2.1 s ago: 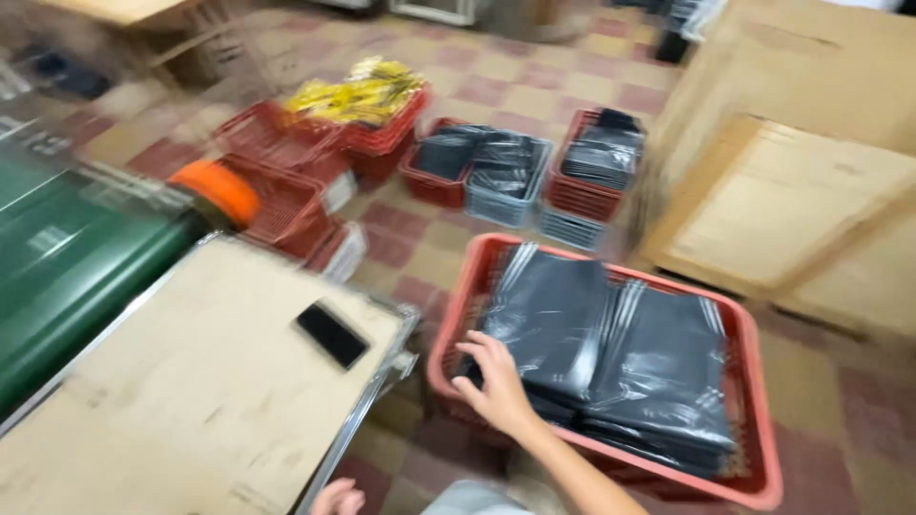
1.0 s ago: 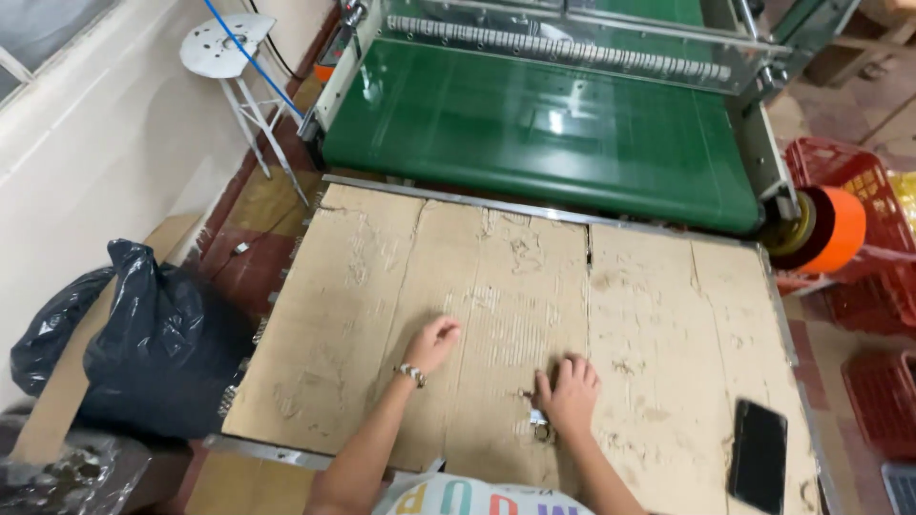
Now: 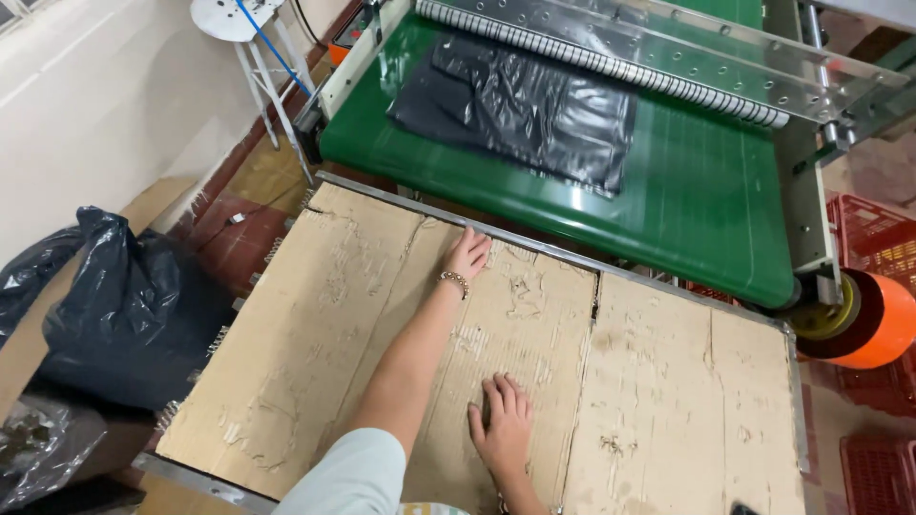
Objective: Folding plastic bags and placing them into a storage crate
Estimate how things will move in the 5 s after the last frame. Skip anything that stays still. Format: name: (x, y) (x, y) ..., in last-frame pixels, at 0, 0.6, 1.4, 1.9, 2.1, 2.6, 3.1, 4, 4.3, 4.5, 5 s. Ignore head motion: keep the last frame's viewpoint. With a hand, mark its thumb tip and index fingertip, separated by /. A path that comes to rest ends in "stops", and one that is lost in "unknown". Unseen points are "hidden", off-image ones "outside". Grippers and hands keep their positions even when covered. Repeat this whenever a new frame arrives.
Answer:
dark gray plastic bag: (522, 89) (440, 209) outside (341, 338) (322, 365) (355, 404) (411, 380) (365, 452) outside outside (417, 482)
left hand: (468, 226)/(478, 229) (455, 251)/(451, 251) (311, 380)/(310, 358) (319, 371)/(326, 366) (326, 369)/(336, 356) (312, 418)/(315, 417) (415, 412)/(412, 367) (449, 438)/(457, 426) (308, 391)/(317, 392) (179, 488)/(208, 462) (348, 249)/(353, 234)
right hand: (472, 405)/(484, 382) (506, 388)/(510, 371) (614, 325)/(597, 330) (596, 303)/(585, 301) (608, 347)/(599, 336) (590, 413)/(611, 392) (554, 403)/(571, 402) (652, 401)/(657, 382) (641, 476)/(634, 459) outside (695, 369)/(731, 353)

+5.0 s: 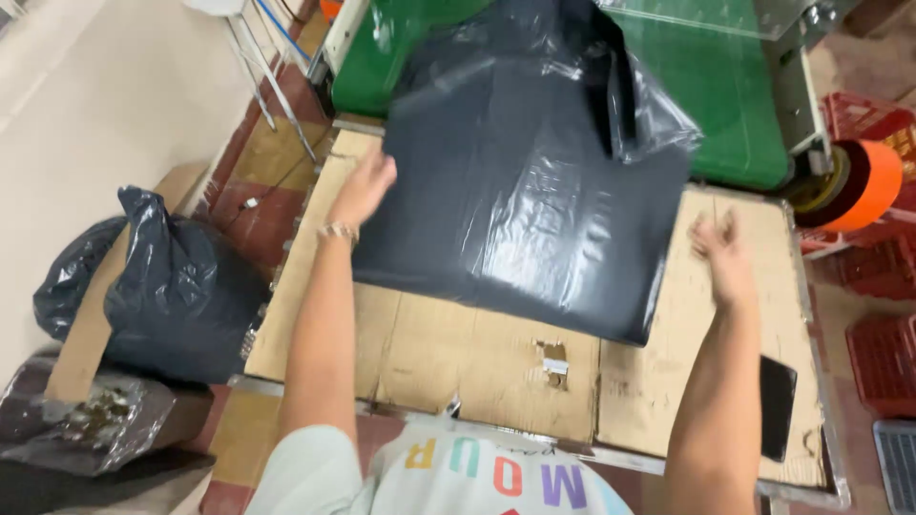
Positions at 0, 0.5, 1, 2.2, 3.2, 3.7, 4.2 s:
dark gray plastic bag: (527, 179) (514, 189) (510, 263) (512, 270) (512, 272) (519, 298) (514, 303)
left hand: (390, 160)/(389, 153) (366, 258)/(362, 260) (415, 355)/(410, 337) (518, 233)/(516, 199) (513, 230)/(509, 199) (437, 222)/(432, 196) (404, 208)/(389, 186)
right hand: (703, 221)/(733, 208) (636, 310)/(645, 316) (581, 401)/(595, 386) (611, 186)/(653, 176) (609, 181)/(622, 187) (633, 259)/(632, 250) (645, 249)/(636, 242)

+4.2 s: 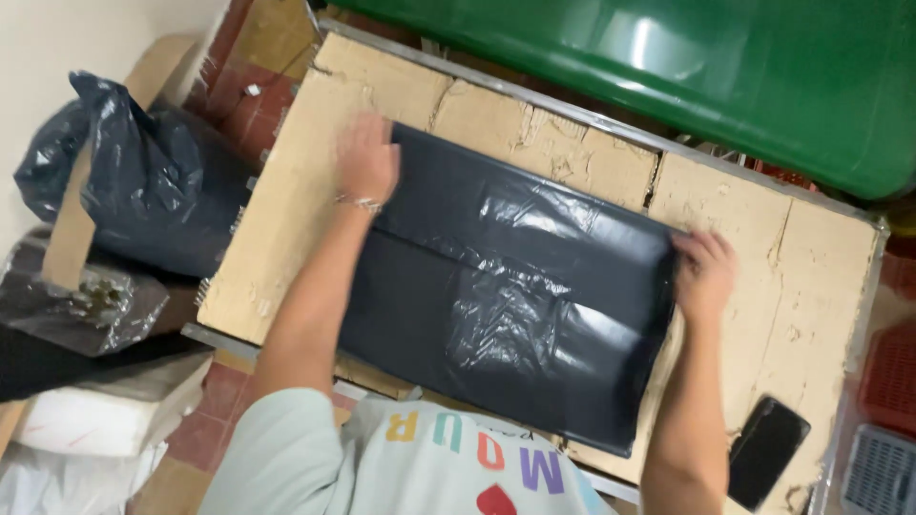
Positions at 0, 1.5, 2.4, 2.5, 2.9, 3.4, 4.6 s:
dark gray plastic bag: (508, 286) (462, 311) (508, 306) (506, 310) (505, 317) (570, 335) outside
left hand: (398, 146)/(381, 115) (486, 333)/(494, 299) (407, 223)/(387, 175) (397, 260)/(383, 210) (408, 353)/(400, 344) (484, 274)/(483, 264) outside
right hand: (683, 249)/(673, 240) (474, 325)/(486, 290) (606, 302)/(653, 284) (621, 322)/(668, 308) (411, 361)/(432, 323) (529, 368)/(527, 363) outside

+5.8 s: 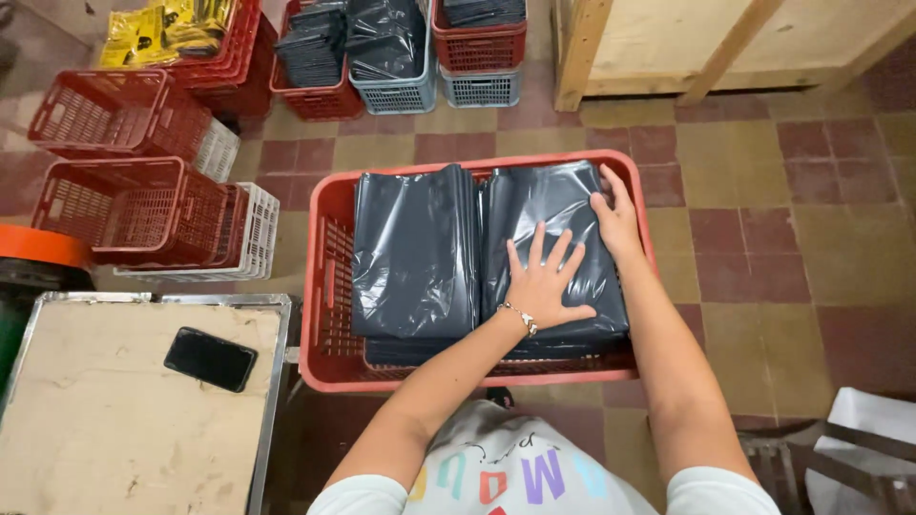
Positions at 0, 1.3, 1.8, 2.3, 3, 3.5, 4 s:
dark gray plastic bag: (555, 250) (412, 469) hidden hidden hidden hidden hidden
left hand: (597, 315)/(582, 247) outside outside outside outside outside outside
right hand: (592, 191)/(602, 164) outside outside outside outside outside (154, 508)/(149, 494)

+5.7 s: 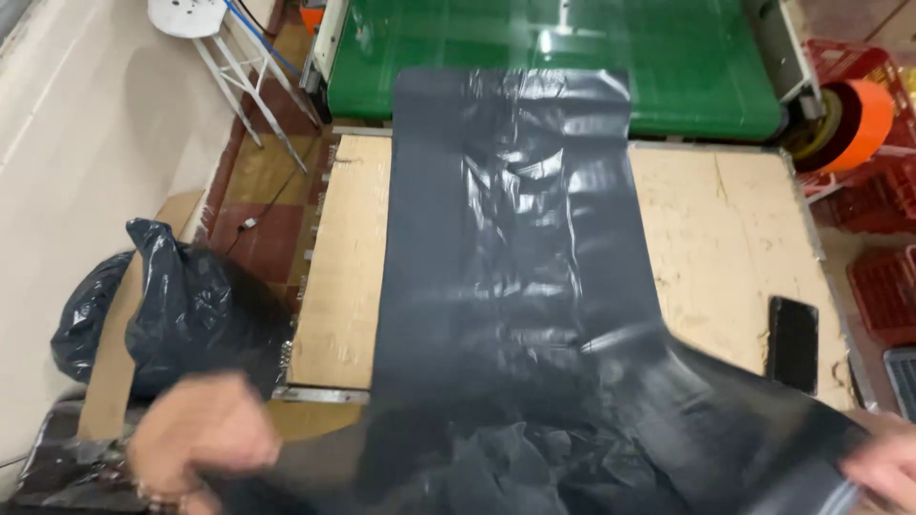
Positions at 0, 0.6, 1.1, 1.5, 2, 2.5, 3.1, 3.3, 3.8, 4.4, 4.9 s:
dark gray plastic bag: (515, 315) (516, 201) (509, 201) (504, 246) (497, 259) (499, 265) (508, 262) (514, 252) (505, 296) (509, 282) (503, 287)
left hand: (254, 442)/(249, 443) (368, 242)/(353, 248) (375, 325)/(369, 332) (368, 358)/(370, 347) (521, 237)/(522, 209) (521, 226)/(521, 197) (512, 222)/(512, 191) (487, 217)/(485, 188) (385, 244)/(389, 222) (465, 217)/(453, 188) (395, 193)/(394, 188)

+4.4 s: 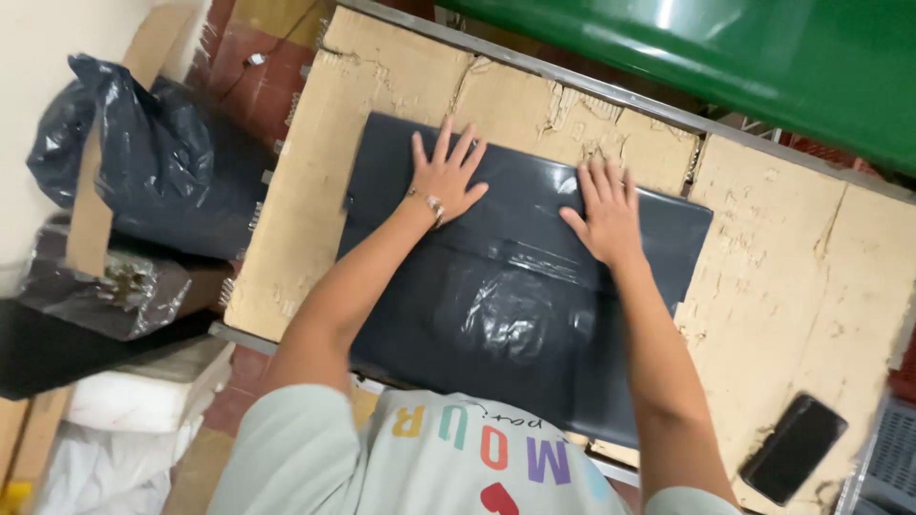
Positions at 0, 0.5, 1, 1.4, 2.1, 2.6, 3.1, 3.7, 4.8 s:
dark gray plastic bag: (515, 279) (507, 280) (514, 292) (509, 294) (515, 294) (510, 285) (491, 323) (563, 330) (658, 511)
left hand: (485, 189)/(482, 144) (405, 131)/(406, 124) (344, 278)/(348, 279) (454, 329)/(447, 292) (522, 288)/(532, 249) (412, 291)/(399, 234) (421, 384)/(413, 367) (493, 301)/(481, 294) outside
right hand: (563, 211)/(582, 167) (683, 216)/(685, 199) (645, 392)/(650, 391) (518, 362)/(537, 337) (513, 286)/(554, 250) (615, 313)/(673, 296) (422, 385)/(430, 354) (530, 403)/(534, 396) outside

